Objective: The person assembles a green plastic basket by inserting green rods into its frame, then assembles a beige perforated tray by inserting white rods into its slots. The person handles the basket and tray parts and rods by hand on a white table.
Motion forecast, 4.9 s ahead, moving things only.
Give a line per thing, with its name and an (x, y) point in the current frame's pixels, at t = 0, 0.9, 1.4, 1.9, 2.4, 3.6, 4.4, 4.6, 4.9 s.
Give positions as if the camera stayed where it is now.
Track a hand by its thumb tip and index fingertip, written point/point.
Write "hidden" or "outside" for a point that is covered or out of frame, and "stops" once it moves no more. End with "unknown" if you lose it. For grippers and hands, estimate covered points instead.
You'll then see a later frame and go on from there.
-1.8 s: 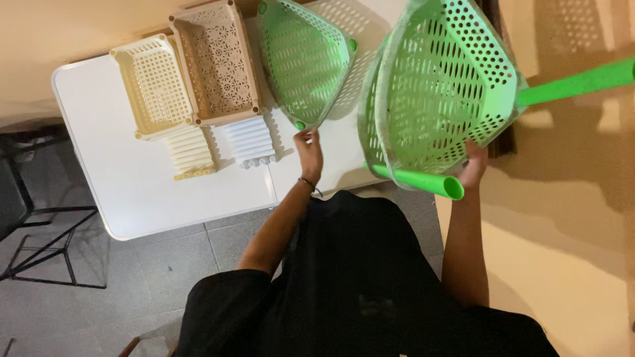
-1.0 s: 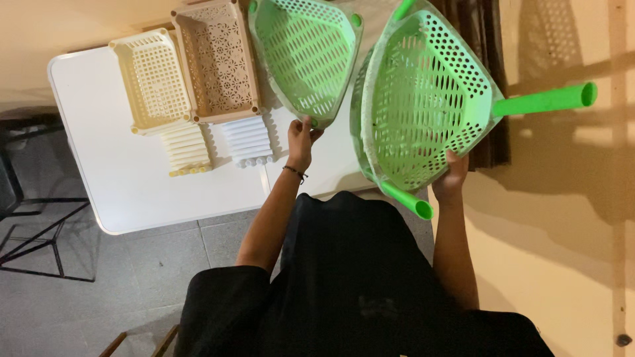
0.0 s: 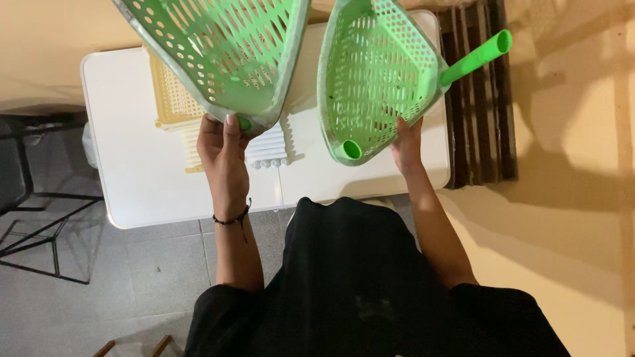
green tiered rack with rods: (379, 81) (321, 145) (321, 145) (321, 145) (321, 145) (320, 91) (311, 101) (313, 93) (314, 91)
green triangular basket: (226, 45) (438, 50) (393, 61) (392, 70) (401, 46) (433, 49) (459, 27) (463, 23) (474, 17)
left hand: (229, 117)/(235, 108) (350, 122)/(349, 118) outside (223, 48)/(281, 48) (315, 100)/(327, 35) (335, 165)/(349, 132) (386, 155)/(386, 139) (393, 151)/(391, 135) (396, 144)/(395, 127)
right hand: (400, 118)/(409, 100) (476, 99)/(497, 62) (545, 59)/(499, 27) (528, 16)/outside outside (421, 97)/(407, 102) (456, 71)/(446, 69) (442, 71)/(433, 65) (440, 76)/(440, 60)

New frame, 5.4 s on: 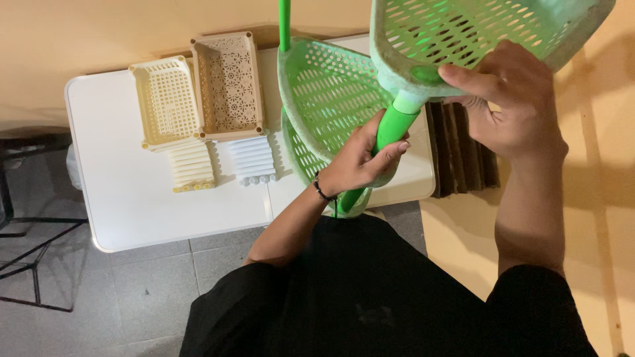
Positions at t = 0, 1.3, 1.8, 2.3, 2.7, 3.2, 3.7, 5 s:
green tiered rack with rods: (332, 104) (354, 108) (371, 121) (367, 133) stops
green triangular basket: (481, 30) (535, 22) (485, 40) (462, 52) (473, 63) (473, 49) (487, 39) (458, 51)
left hand: (405, 148)/(403, 133) (433, 159)/(426, 140) (486, 164)/(498, 148) (491, 174)/(499, 162) (385, 216)/(378, 210) (329, 139)/(331, 113) (385, 129)/(372, 108) (390, 129)/(373, 108)
right hand: (442, 89)/(447, 73) (457, 53)/(473, 17) (402, 73)/(392, 43) (395, 101)/(381, 75) (407, 117)/(398, 88) (410, 106)/(409, 76) (436, 96)/(435, 65) (424, 39)/(416, 22)

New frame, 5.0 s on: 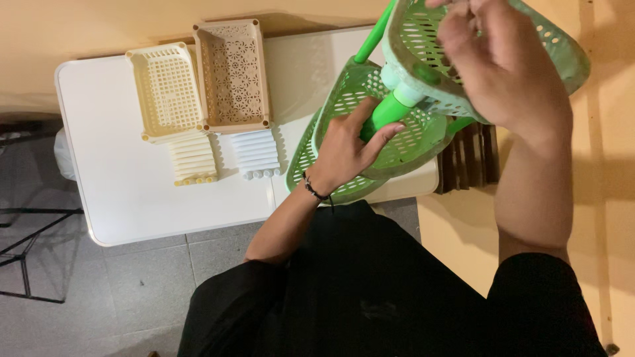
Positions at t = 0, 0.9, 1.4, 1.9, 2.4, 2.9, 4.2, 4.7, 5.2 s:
green tiered rack with rods: (382, 134) (377, 135) (360, 115) (348, 95) (377, 112) (391, 133) (370, 118) (370, 117) (357, 109)
green triangular basket: (481, 55) (483, 55) (481, 58) (457, 52) (476, 75) (482, 99) (481, 86) (480, 87) (491, 96)
left hand: (400, 130)/(382, 107) (399, 136)/(383, 107) (402, 144)/(385, 120) (409, 152)/(402, 137) (339, 84)/(334, 65) (382, 115)/(379, 105) (426, 155)/(414, 137) (424, 150)/(413, 133) (437, 168)/(427, 140)
right hand: (448, 41)/(436, 20) (411, 56)/(422, 42) (384, 97)/(405, 92) (388, 127)/(415, 107) (460, 170)/(486, 157) (490, 213)/(535, 162) (463, 121)/(487, 111) (474, 119)/(470, 105) (547, 96)/(531, 86)

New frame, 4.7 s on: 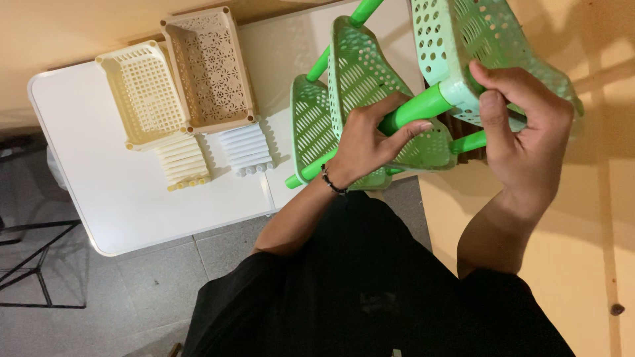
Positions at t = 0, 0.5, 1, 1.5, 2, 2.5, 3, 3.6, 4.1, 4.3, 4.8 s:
green tiered rack with rods: (365, 99) (352, 91) (361, 93) (371, 93) (383, 110) (392, 148) (388, 112) (394, 97) (391, 86) (382, 82) (355, 82)
green triangular basket: (486, 50) (500, 58) (495, 43) (523, 52) (524, 68) (543, 131) (526, 90) (534, 73) (524, 58) (508, 59) (472, 64)
left hand: (428, 127)/(415, 109) (444, 146)/(431, 115) (451, 164)/(440, 130) (463, 187)/(459, 152) (407, 106)/(391, 78) (374, 139)/(386, 111) (384, 152)/(387, 118) (379, 144)/(376, 126) (399, 154)/(381, 130) (400, 165)/(378, 135) (382, 165)/(360, 136)
right hand: (482, 89)/(476, 72) (567, 52)/(545, 42) (507, 40)/(492, 51) (472, 115)/(498, 73) (523, 141)/(530, 114) (570, 211)/(589, 134) (523, 134)/(563, 93) (500, 174)/(539, 111) (455, 129)/(514, 109) (436, 142)/(487, 128) (388, 158)/(419, 147)

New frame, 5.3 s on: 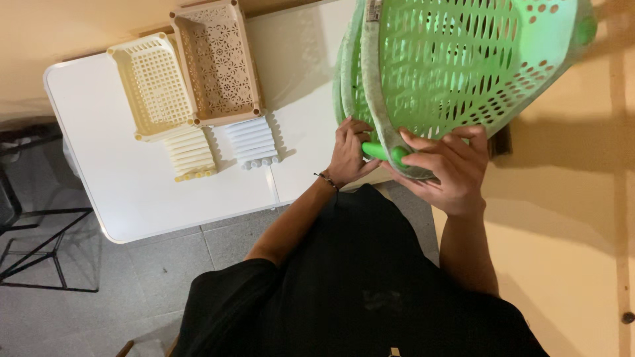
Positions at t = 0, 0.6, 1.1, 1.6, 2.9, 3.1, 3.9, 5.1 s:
green tiered rack with rods: (355, 79) (399, 52) (395, 48) (407, 44) (395, 36) stops
green triangular basket: (461, 64) (513, 34) (504, 30) (515, 12) hidden hidden hidden hidden
beige perforated tray: (216, 61) (216, 61) (216, 61) (216, 61) (216, 61) (216, 61) (226, 62) (210, 95)
left hand: (384, 156)/(371, 132) (428, 133)/(406, 101) (438, 123)/(415, 91) (445, 114)/(422, 78) (203, 179)/(167, 156) (205, 178)/(172, 156) (211, 78)/(198, 63) (163, 83)/(158, 51)
right hand: (382, 164)/(411, 156) (453, 111)/(490, 101) (461, 98)/(497, 89) (473, 86)/(504, 63) (278, 159)/(287, 124) (272, 157)/(280, 122) (248, 70)/(257, 67) (269, 87)/(271, 85)

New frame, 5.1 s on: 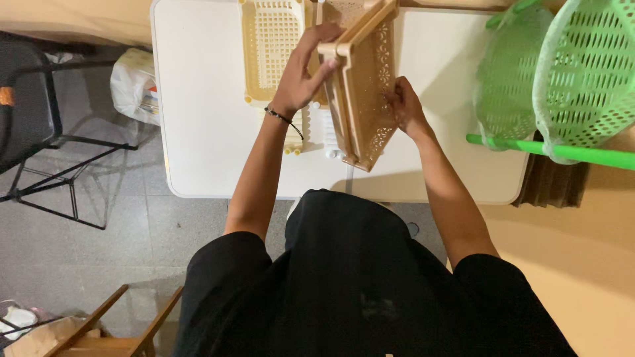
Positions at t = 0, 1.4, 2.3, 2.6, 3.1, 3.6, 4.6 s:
beige perforated tray: (347, 84) (348, 117) (333, 96) (336, 74) (341, 57) (344, 56) (339, 57)
beige perforated tray: (371, 89) (374, 116) (425, 104) (451, 101) (461, 103) (455, 107) (451, 93)
left hand: (338, 64)/(339, 29) (355, 102)/(354, 78) (322, 94)/(309, 87) (323, 76)/(302, 69) (361, 108)/(357, 93) (372, 99)/(374, 94) (370, 85)/(365, 76)
right hand: (386, 90)/(387, 89) (362, 69)/(363, 48) (412, 49)/(441, 63) (454, 43)/(474, 58) (472, 58)/(499, 68) (464, 66)/(494, 78) (475, 69)/(501, 90)

